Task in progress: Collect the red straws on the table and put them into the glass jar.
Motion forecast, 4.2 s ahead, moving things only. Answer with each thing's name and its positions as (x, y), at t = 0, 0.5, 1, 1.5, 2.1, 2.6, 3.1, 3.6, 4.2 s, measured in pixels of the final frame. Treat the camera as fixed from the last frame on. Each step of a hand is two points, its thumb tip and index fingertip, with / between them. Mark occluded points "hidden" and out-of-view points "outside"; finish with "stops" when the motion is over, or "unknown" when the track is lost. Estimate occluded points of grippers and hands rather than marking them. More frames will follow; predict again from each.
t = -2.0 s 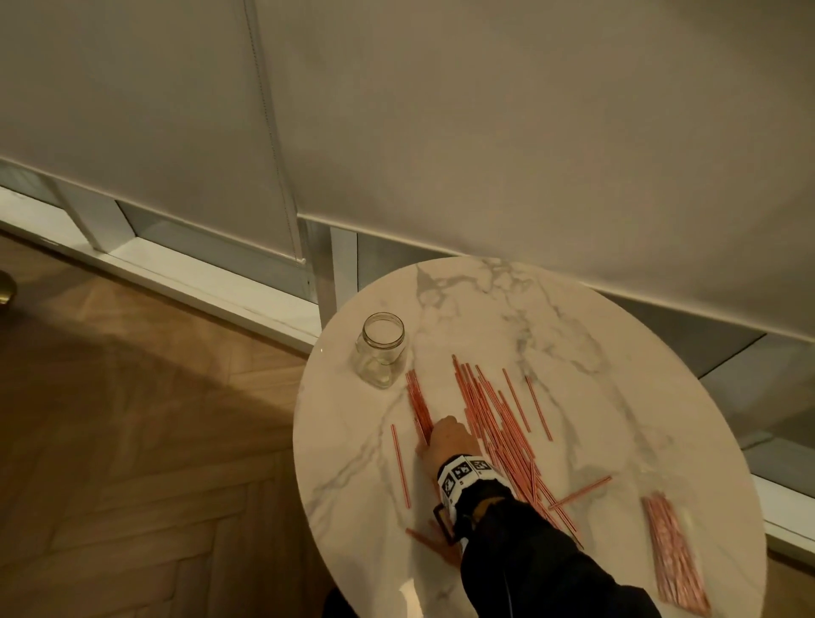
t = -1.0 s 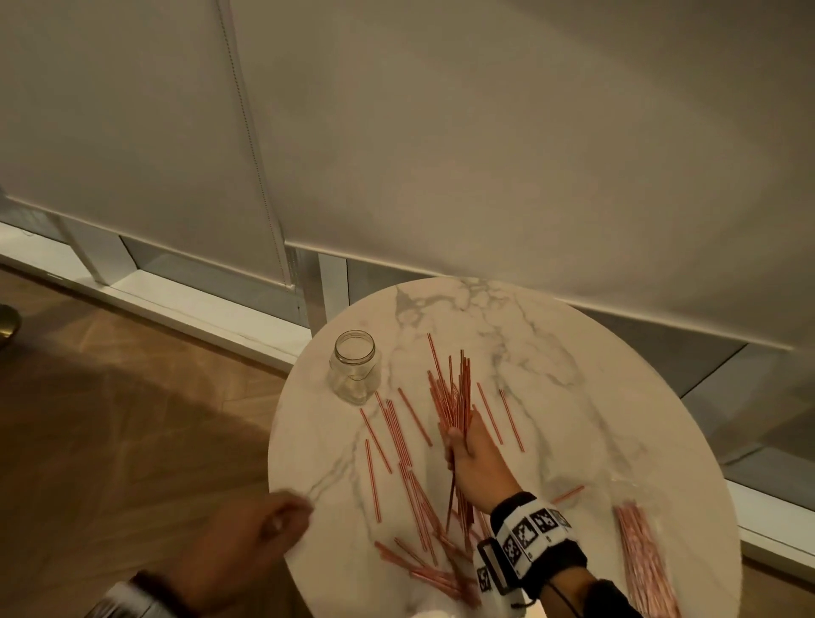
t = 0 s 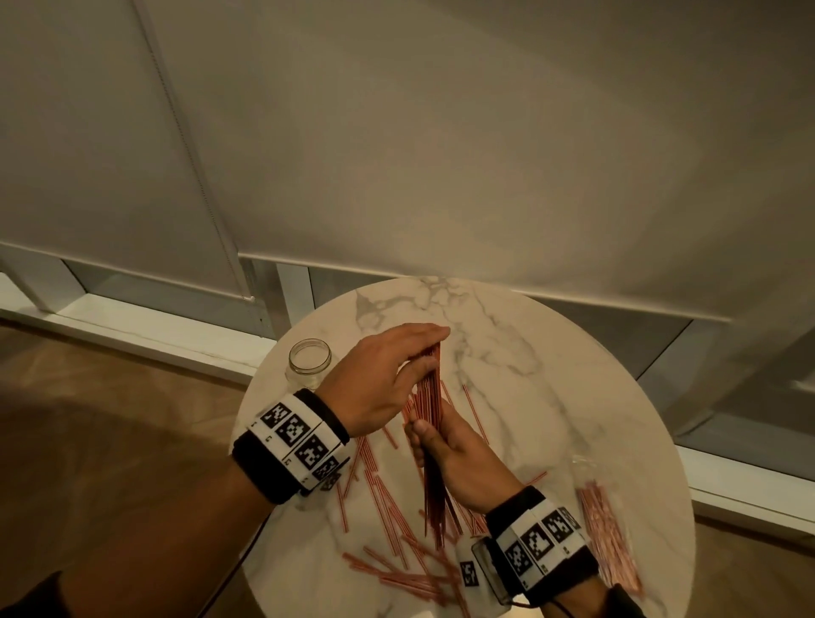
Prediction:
thick bundle of red straws: (432, 433) (450, 405) (455, 380) (445, 382) (444, 393) (449, 393) (451, 392) (446, 407) (440, 430)
left hand: (431, 354)/(448, 320) (410, 347)/(406, 308) (443, 457)/(439, 478) (449, 448)/(441, 459) (440, 449)/(435, 462) (448, 474)/(437, 483) (445, 481)/(432, 474) (449, 476)/(438, 469) (449, 477)/(442, 439)
right hand: (415, 418)/(408, 424) (441, 381)/(431, 389) (445, 370)/(432, 372) (422, 394)/(415, 380) (396, 390)/(411, 396) (412, 373)/(427, 421) (409, 374)/(412, 387) (403, 385)/(418, 423) (405, 423)/(432, 466)

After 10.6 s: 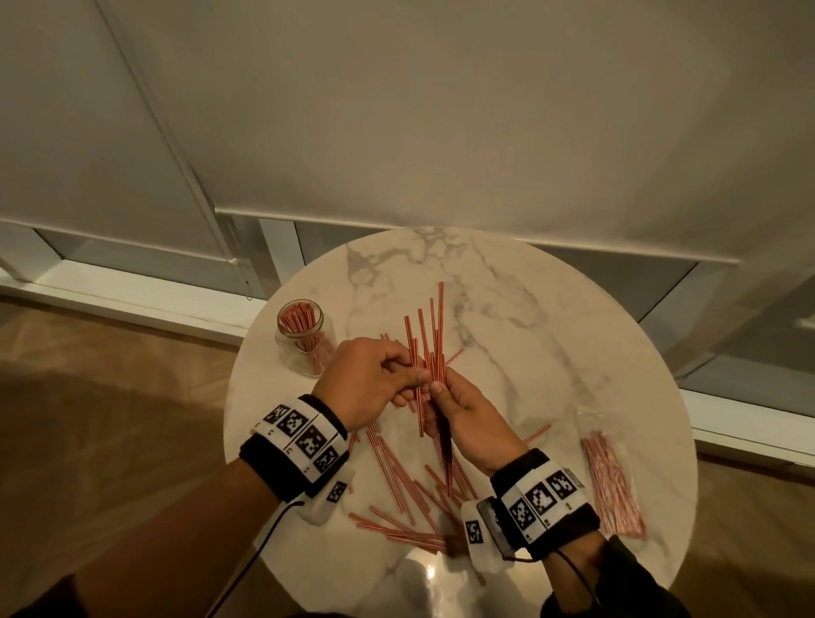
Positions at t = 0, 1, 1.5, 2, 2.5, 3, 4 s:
bundle of red straws: (437, 385) (430, 383) (442, 377) (468, 337) (465, 330) (464, 332) (440, 360)
left hand: (428, 374)/(418, 378) (429, 364)/(415, 256) (433, 351)/(418, 268) (428, 447)/(440, 438) (440, 447)/(455, 409) (446, 400)/(452, 403) (437, 416)/(445, 408)
right hand: (432, 380)/(409, 377) (424, 384)/(417, 403) (436, 369)/(421, 381) (460, 329)/(446, 331) (457, 331)/(441, 328) (445, 342)/(439, 316) (423, 341)/(416, 359)

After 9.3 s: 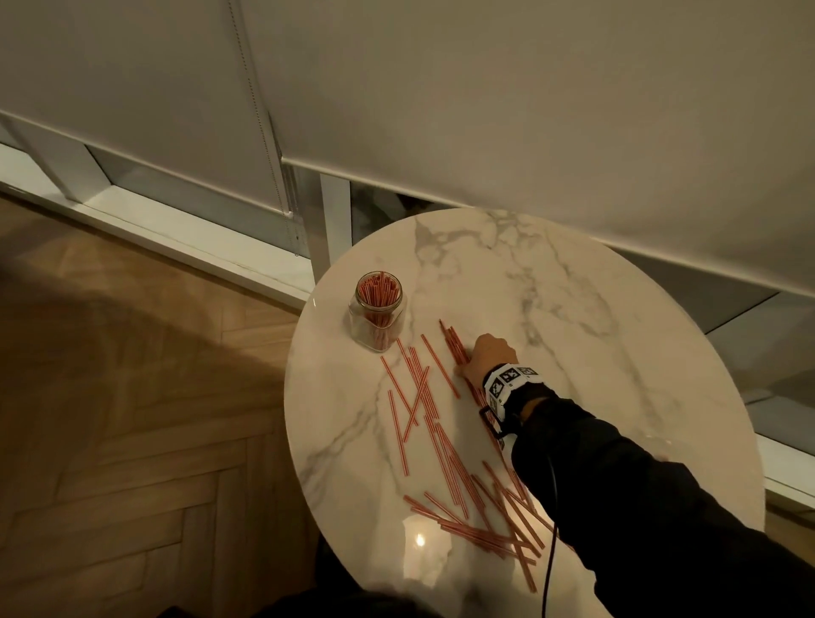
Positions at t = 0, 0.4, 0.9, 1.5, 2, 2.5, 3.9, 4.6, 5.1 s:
thin bundle of red straws: hidden hidden hidden hidden (565, 347) (531, 366) hidden hidden hidden

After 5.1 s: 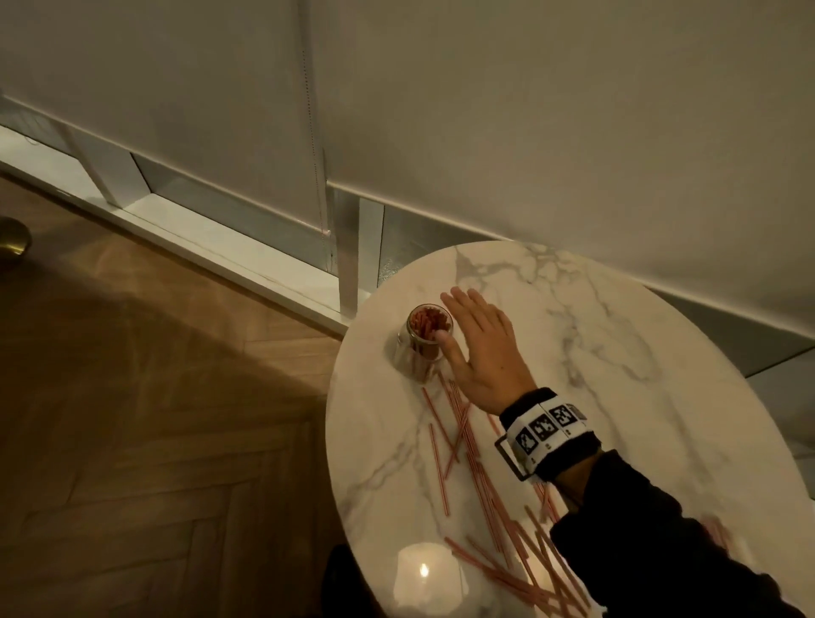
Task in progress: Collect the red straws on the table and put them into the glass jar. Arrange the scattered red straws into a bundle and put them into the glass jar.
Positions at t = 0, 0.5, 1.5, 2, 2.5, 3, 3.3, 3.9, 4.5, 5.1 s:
small bunch of red straws: (460, 419) (460, 419) (460, 419) (459, 423) (469, 422) (474, 416) (497, 433) (476, 428) (470, 406) (471, 409)
loose pile of red straws: hidden (574, 566) (574, 566) (574, 566) (574, 566) (574, 566) (574, 566) (564, 531) (549, 520) (577, 540)

